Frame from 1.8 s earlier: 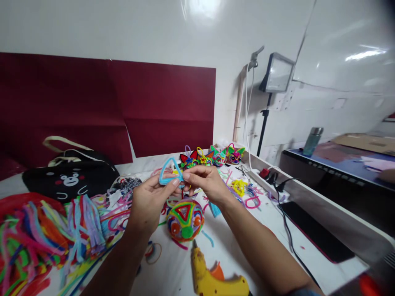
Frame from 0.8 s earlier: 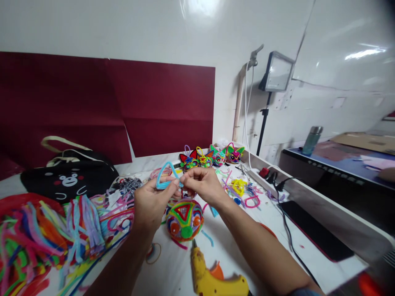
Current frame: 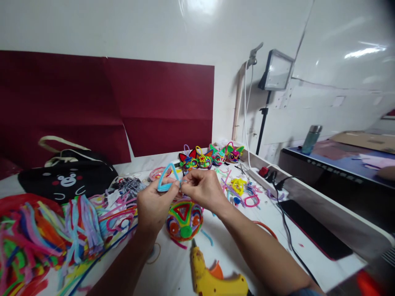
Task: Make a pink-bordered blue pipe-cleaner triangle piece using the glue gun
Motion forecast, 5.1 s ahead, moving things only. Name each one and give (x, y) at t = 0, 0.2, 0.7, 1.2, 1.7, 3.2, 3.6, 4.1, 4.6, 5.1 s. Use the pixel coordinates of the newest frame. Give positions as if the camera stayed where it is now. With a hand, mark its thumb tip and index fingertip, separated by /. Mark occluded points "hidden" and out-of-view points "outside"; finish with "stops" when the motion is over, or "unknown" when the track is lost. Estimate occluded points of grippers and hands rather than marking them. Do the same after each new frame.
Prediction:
light blue pipe-cleaner triangle: (168, 178) (170, 179) (170, 178) (172, 179) (175, 180) (177, 178) (176, 178) stops
left hand: (178, 183)/(175, 182) (178, 185)/(176, 183) (184, 184)/(179, 189) (185, 186)/(180, 193) (186, 188)/(183, 192) (185, 183)/(184, 186) (186, 182)/(183, 187) (183, 184)/(184, 184) (185, 181)/(180, 187) (180, 182)/(179, 184)
right hand: (182, 186)/(183, 189) (184, 185)/(185, 192) (184, 182)/(185, 181) (186, 188)/(185, 185) (185, 190)/(186, 189) (184, 189)/(189, 183) (186, 186)/(187, 183) (182, 189)/(186, 184) (187, 177)/(188, 182) (185, 185)/(186, 185)

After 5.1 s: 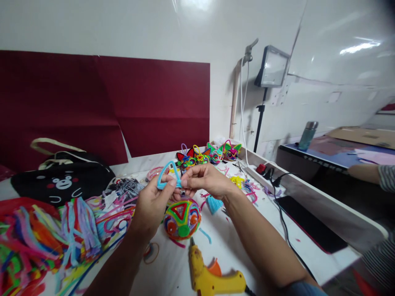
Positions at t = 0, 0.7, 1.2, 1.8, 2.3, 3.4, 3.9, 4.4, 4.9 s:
left hand: (176, 182)/(175, 184) (175, 179)/(172, 185) (175, 180)/(175, 186) (170, 177)/(170, 187) (169, 178)/(169, 190) (167, 177)/(167, 190) (170, 179)/(170, 190) (169, 177)/(169, 188) (168, 177)/(167, 188)
right hand: (180, 185)/(182, 184) (181, 184)/(181, 183) (179, 184)/(182, 186) (183, 178)/(188, 181) (180, 179)/(184, 181) (183, 186)/(181, 176) (182, 176)/(184, 177) stops

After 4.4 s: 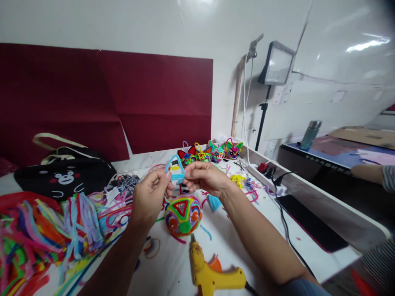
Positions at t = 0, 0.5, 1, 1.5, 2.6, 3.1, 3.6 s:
light blue pipe-cleaner triangle: (175, 169) (173, 168) (175, 165) (173, 164) (163, 170) (130, 197) (144, 211)
left hand: (171, 174)/(171, 185) (170, 174)/(169, 184) (169, 172)/(171, 181) (168, 171)/(170, 178) (175, 174)/(170, 175) (132, 194)/(132, 201) (147, 212)/(148, 214)
right hand: (186, 176)/(186, 173) (183, 175)/(185, 175) (186, 173)/(185, 172) (183, 171)/(184, 172) (177, 174)/(179, 175) (180, 187)/(179, 186) (186, 175)/(187, 175)

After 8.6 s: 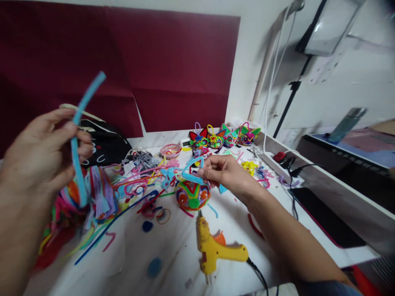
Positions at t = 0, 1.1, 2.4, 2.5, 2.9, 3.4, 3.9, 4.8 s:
light blue pipe-cleaner triangle: (194, 171) (176, 143) (181, 147) stops
long light blue pipe cleaner: (75, 140) (166, 186) (252, 141) (250, 141) (254, 142) (256, 143) (259, 145) (245, 140)
left hand: (72, 131)/(70, 112) (169, 148)/(171, 159) (173, 152)/(177, 156) (175, 152)/(178, 155) (180, 154)/(179, 154) (180, 155)/(181, 154) (182, 156)/(182, 154) (184, 157)/(181, 155)
right hand: (195, 175)/(205, 177) (159, 198)/(172, 197) (212, 144)/(216, 146) (212, 143)/(215, 146) (211, 145)/(215, 148) (208, 145)/(213, 150) stops

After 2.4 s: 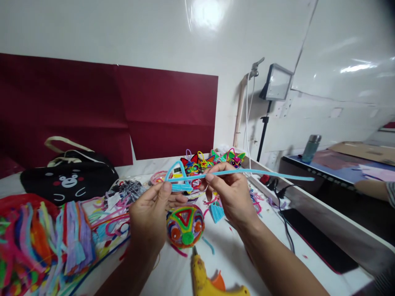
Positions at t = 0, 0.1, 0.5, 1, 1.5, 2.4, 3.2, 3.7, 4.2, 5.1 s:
long light blue pipe cleaner: (238, 171) (237, 170) (240, 172) (241, 172) (244, 174) (233, 170) (229, 169) (225, 171) (218, 173) (206, 170)
left hand: (170, 183)/(173, 186) (172, 183)/(174, 185) (177, 185)/(176, 184) (177, 186)/(178, 184) (179, 186)/(178, 184) (181, 187)/(177, 185) (183, 188)/(182, 188) (177, 188)/(179, 190) stops
right hand: (206, 175)/(209, 176) (205, 174)/(209, 176) (205, 176)/(209, 178) (202, 176)/(207, 180) (202, 177)/(208, 180) (203, 178)/(207, 179) (199, 177)/(205, 178) (199, 179)/(204, 180) (197, 181)/(200, 188) (196, 179)/(202, 186)

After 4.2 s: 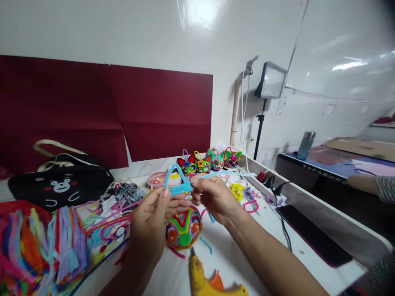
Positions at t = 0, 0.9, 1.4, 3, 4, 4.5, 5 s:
long light blue pipe cleaner: (214, 173) (201, 171) (186, 183) (174, 190) (151, 178) (116, 197) (122, 187)
right hand: (191, 182)/(195, 190) (191, 180)/(197, 187) (190, 182)/(186, 179) (181, 193)/(180, 180) (182, 191)/(185, 185) (183, 191)/(185, 185) (182, 192)/(182, 183)

